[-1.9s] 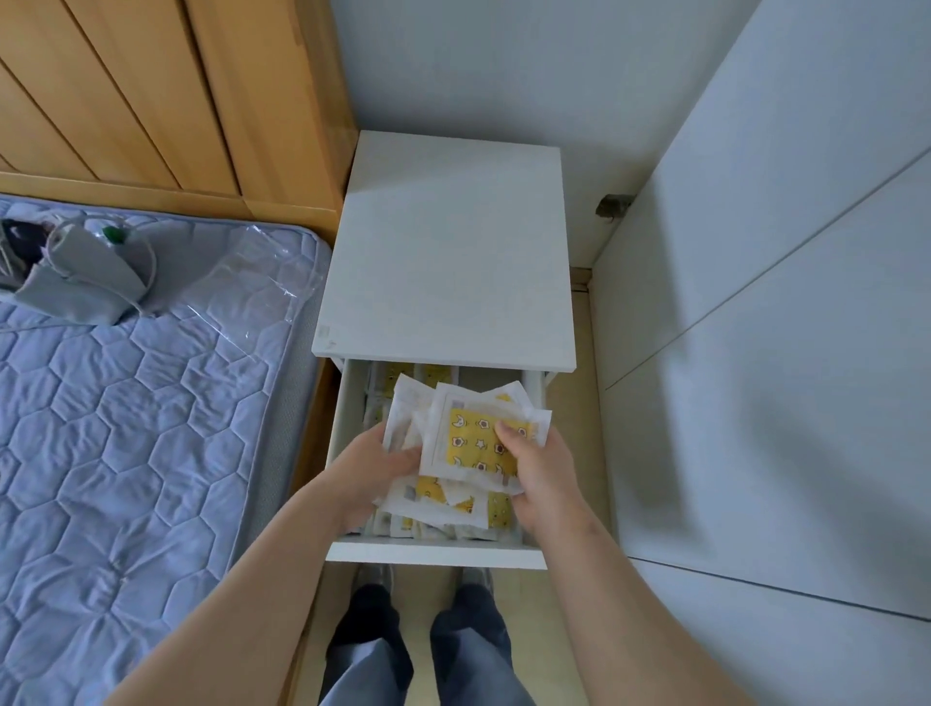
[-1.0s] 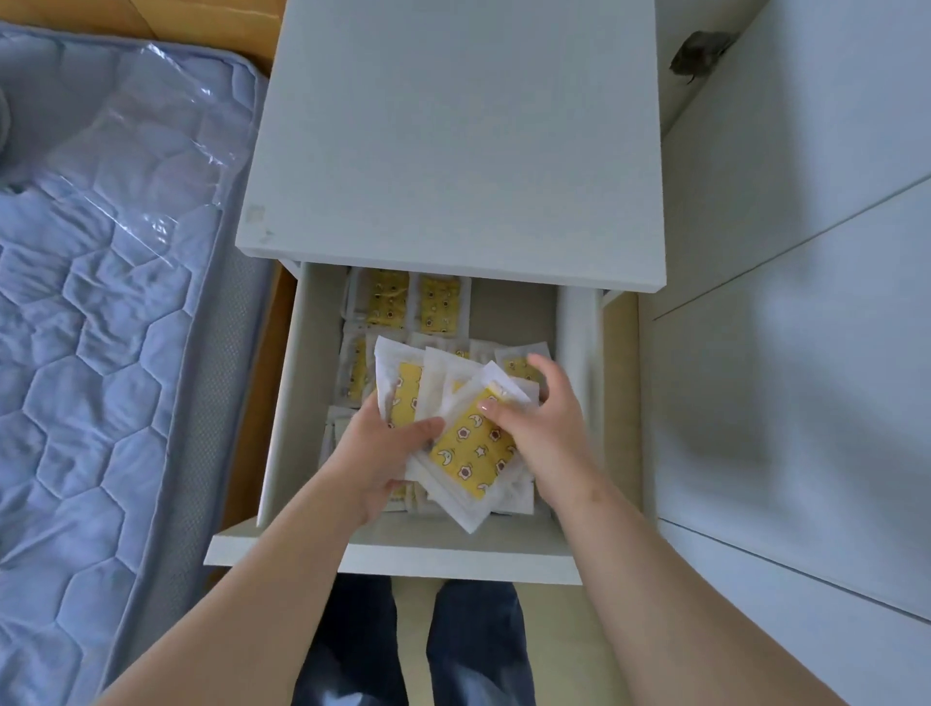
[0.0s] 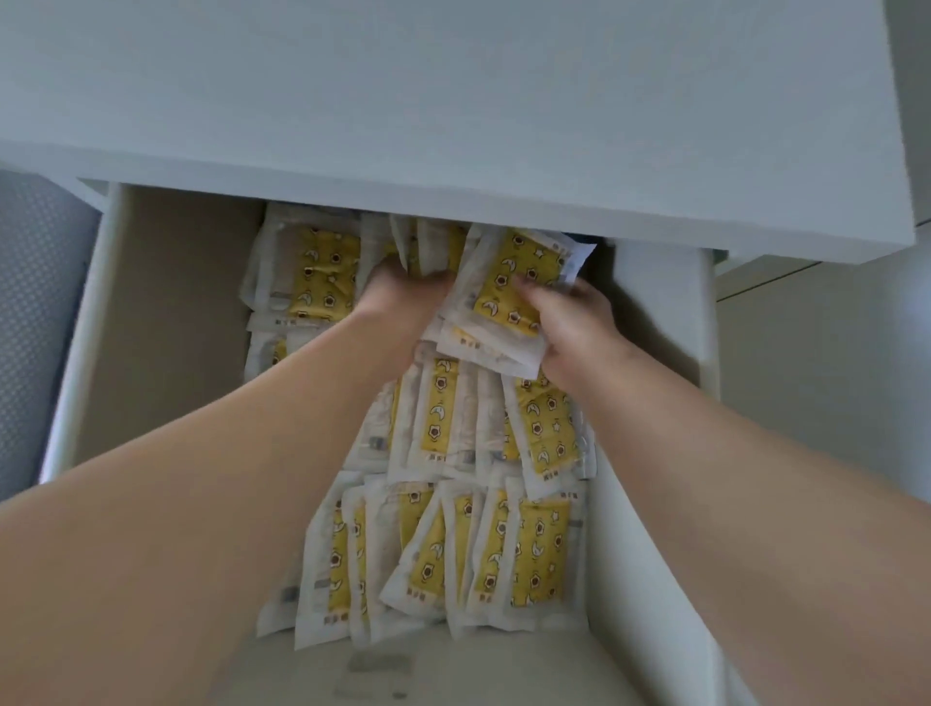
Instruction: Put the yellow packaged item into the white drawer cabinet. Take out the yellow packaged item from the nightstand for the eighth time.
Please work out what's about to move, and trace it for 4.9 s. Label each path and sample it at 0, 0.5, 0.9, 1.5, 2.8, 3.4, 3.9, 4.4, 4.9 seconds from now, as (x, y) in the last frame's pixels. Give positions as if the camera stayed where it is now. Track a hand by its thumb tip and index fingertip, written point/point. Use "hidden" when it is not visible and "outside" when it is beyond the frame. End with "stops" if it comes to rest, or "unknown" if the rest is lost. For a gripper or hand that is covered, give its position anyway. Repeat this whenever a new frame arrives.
bunch of yellow-and-white packets: (492, 288) (496, 277) (488, 282) (473, 281) (481, 285) (510, 295) (510, 295) (510, 295) hidden
left hand: (452, 269)/(437, 265) (436, 267)/(408, 215) (467, 345)/(460, 228) (440, 343)/(466, 216) (468, 292)/(487, 233) (459, 343)/(461, 268) (554, 664)/(476, 407) unknown
right hand: (500, 278)/(516, 272) (531, 257)/(546, 251) (518, 299)/(539, 210) (475, 341)/(490, 231) (483, 337)/(493, 247) (495, 339)/(537, 277) outside/(679, 503) unknown

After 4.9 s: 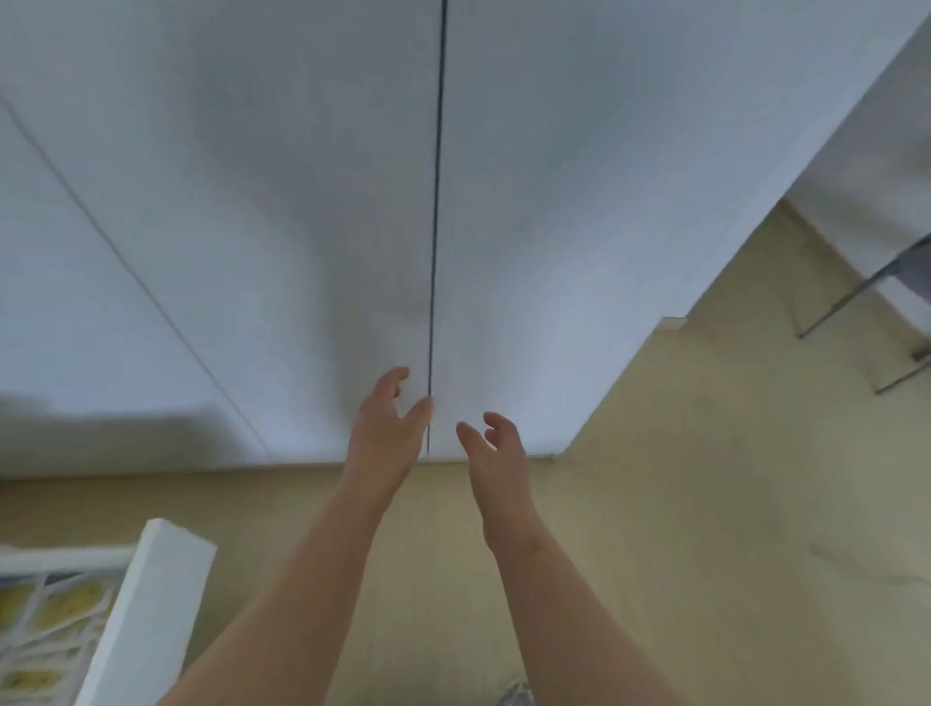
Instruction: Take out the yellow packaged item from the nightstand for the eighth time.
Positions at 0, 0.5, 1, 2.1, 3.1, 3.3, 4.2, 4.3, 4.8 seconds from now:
left hand: (439, 386)/(420, 355) outside outside unknown
right hand: (469, 418)/(489, 403) outside outside unknown

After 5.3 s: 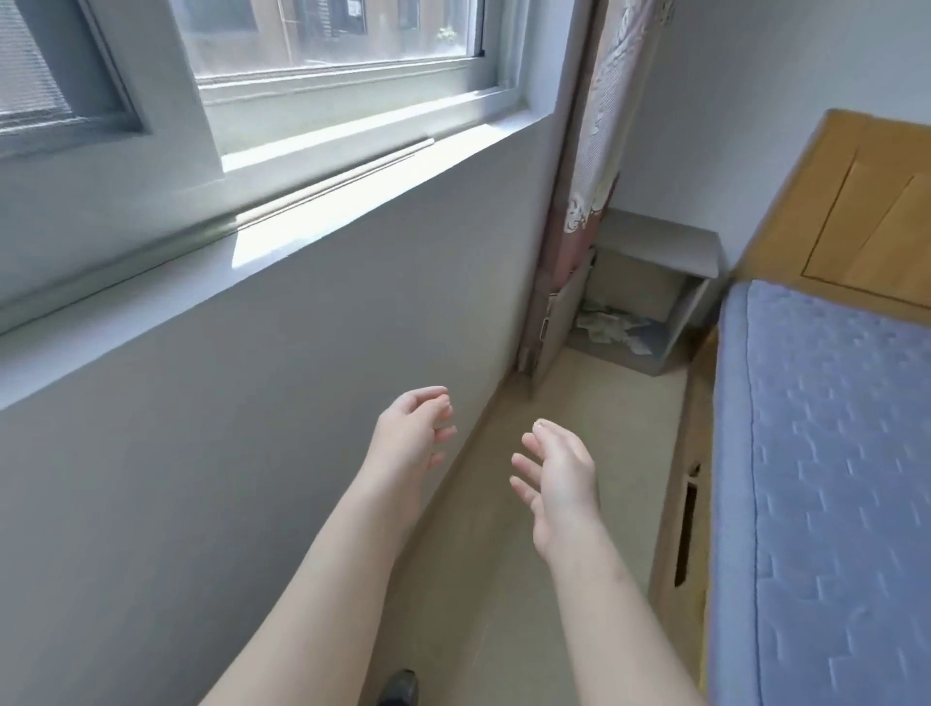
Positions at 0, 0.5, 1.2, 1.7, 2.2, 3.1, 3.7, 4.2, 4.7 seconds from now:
left hand: (441, 402)/(451, 390) (588, 266)/(595, 264) (658, 225)/(662, 224) (636, 278)/(635, 280) (605, 331)/(603, 327) (606, 340)/(598, 326) (594, 342)/(599, 332) (592, 344)/(599, 332) (598, 342)/(605, 342)
right hand: (536, 432)/(530, 423) (629, 296)/(627, 289) (691, 239)/(694, 244) (661, 286)/(663, 287) (628, 337)/(630, 335) (602, 335)/(608, 324) (611, 351)/(611, 333) (617, 362)/(611, 347) (623, 347)/(618, 344)

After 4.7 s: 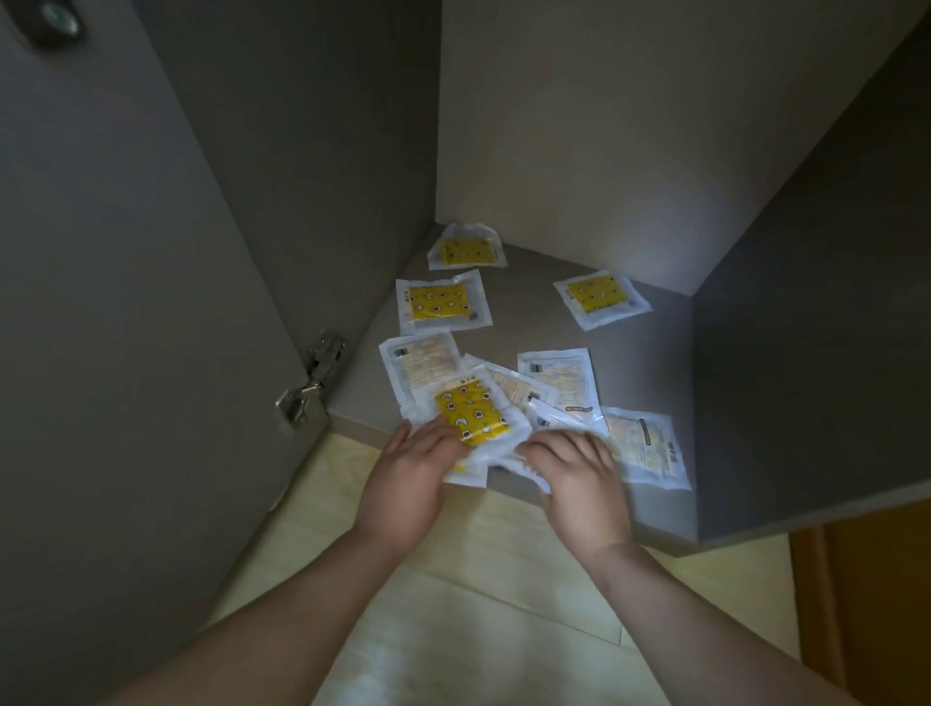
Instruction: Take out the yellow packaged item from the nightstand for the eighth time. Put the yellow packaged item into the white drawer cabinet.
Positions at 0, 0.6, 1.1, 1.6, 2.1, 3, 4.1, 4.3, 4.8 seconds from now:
bunch of yellow-and-white packets: (477, 412) (499, 356) (544, 228) hidden hidden hidden hidden hidden hidden
left hand: (423, 475)/(464, 458) (429, 337)/(425, 320) (388, 284)/(405, 261) unknown
right hand: (547, 475)/(524, 452) (581, 333)/(568, 335) (653, 259)/(641, 258) unknown

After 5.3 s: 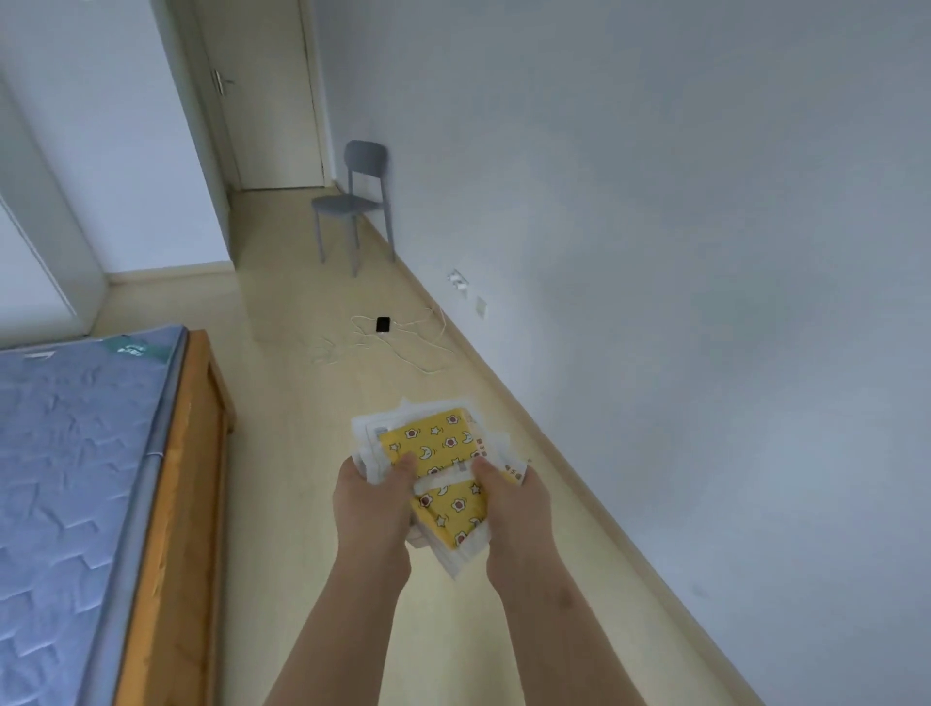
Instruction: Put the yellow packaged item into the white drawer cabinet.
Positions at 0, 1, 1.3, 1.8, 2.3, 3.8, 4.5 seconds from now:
bunch of yellow-and-white packets: (439, 475) (287, 224) (248, 201) (195, 165) (100, 144) outside outside
left hand: (411, 457)/(403, 451) (274, 218)/(267, 214) (235, 195)/(229, 192) (184, 160)/(180, 158) (88, 141)/(82, 137) outside outside
right hand: (471, 462)/(477, 457) (302, 221)/(304, 223) (260, 197)/(263, 200) (204, 160)/(205, 163) (107, 139)/(110, 140) outside outside

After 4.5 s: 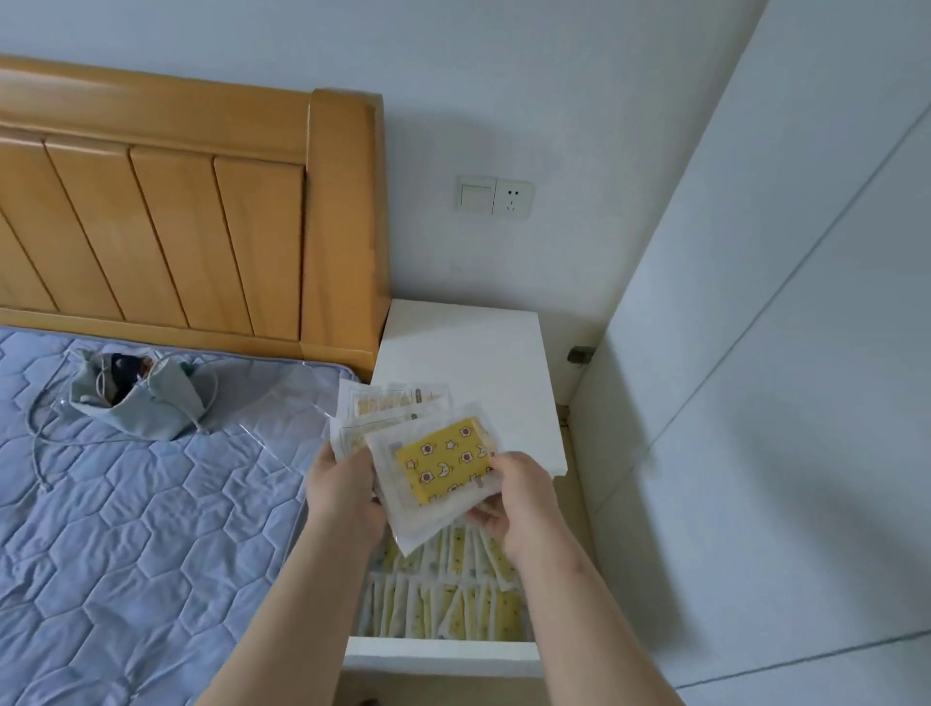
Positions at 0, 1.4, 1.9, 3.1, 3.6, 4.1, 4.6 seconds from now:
bunch of yellow-and-white packets: (422, 457) (465, 416) (454, 523) (443, 494) stops
left hand: (387, 456)/(376, 425) (444, 375)/(437, 389) (444, 514)/(439, 508) (424, 491)/(418, 486) (405, 477)/(401, 458) (440, 500)/(441, 479) (438, 504)/(437, 480)
right hand: (492, 466)/(477, 462) (475, 404)/(472, 396) (452, 507)/(470, 504) (458, 486)/(463, 488) (466, 469)/(479, 462) (455, 495)/(454, 475) (456, 500)/(465, 478)

